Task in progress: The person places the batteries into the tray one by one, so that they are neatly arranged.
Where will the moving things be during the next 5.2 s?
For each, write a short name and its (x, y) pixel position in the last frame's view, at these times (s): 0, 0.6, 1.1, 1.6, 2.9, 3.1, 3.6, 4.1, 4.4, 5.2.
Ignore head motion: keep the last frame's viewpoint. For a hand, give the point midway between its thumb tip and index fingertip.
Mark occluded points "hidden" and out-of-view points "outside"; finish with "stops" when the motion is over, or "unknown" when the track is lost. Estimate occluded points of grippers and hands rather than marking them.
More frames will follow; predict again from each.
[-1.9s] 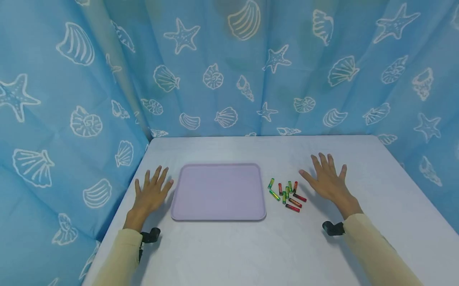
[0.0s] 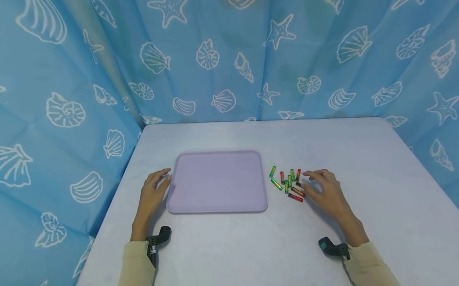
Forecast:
red and black battery: (300, 184) (300, 186) (301, 188) (302, 189) (301, 189) (303, 187) (289, 178) (269, 175) (260, 175) (233, 174)
right hand: (303, 179) (305, 187) (302, 186) (302, 189) (301, 188) (301, 186) (287, 177) (269, 173) (260, 174) (234, 173)

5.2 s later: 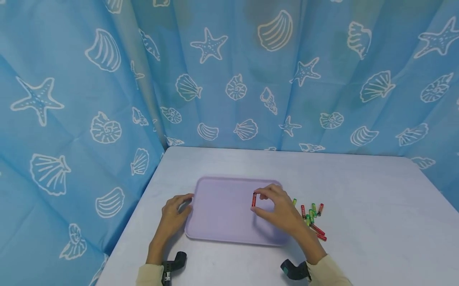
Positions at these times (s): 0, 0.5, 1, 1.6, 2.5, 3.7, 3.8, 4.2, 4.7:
red and black battery: (254, 199) (242, 199) (230, 198) (217, 199) (203, 201) (196, 203) stops
right hand: (256, 198) (243, 197) (233, 197) (219, 199) (205, 201) (200, 202) (200, 203) (213, 200) (247, 205)

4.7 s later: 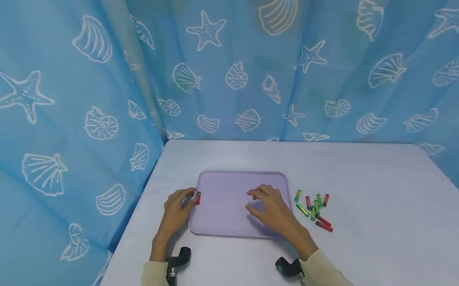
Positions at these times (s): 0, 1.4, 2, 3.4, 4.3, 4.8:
red and black battery: (324, 226) (327, 228) (323, 228) (312, 224) (262, 205) (235, 201)
right hand: (250, 199) (323, 224) (322, 224) (312, 221) (265, 205) (238, 202)

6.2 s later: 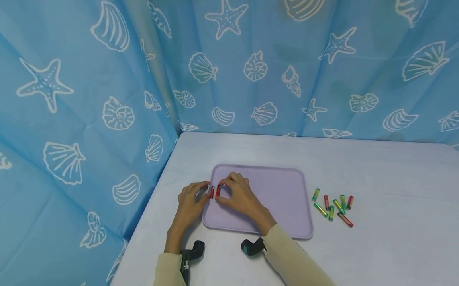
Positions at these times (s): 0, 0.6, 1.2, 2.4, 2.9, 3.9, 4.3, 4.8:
red and black battery: (327, 203) (327, 203) (327, 203) (327, 203) (329, 202) (301, 200) (285, 200) (257, 196)
right hand: (222, 191) (221, 190) (245, 193) (329, 200) (330, 200) (303, 201) (287, 200) (260, 198)

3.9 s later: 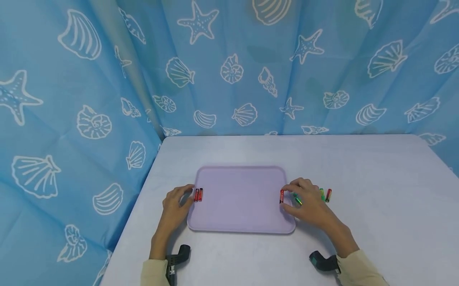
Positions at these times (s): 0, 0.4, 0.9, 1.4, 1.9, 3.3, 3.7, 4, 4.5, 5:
red and black battery: (282, 196) (266, 197) (239, 196) (219, 196) (209, 195) stops
right hand: (284, 197) (268, 197) (242, 196) (222, 197) (212, 194) (218, 192) (251, 196) (272, 199) (313, 203) (324, 215)

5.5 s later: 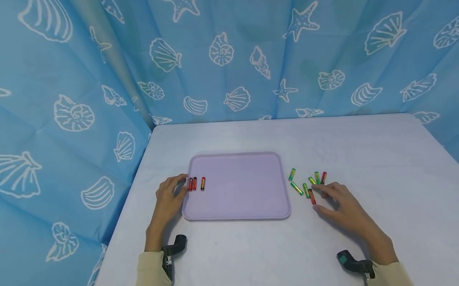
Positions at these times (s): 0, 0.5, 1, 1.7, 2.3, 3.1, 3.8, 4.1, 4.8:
red and black battery: (312, 196) (314, 193) (297, 191) (255, 189) (228, 185) (212, 183) (208, 182) stops
right hand: (313, 196) (313, 195) (299, 190) (257, 189) (231, 186) (215, 183) (212, 182) (212, 181) (262, 187)

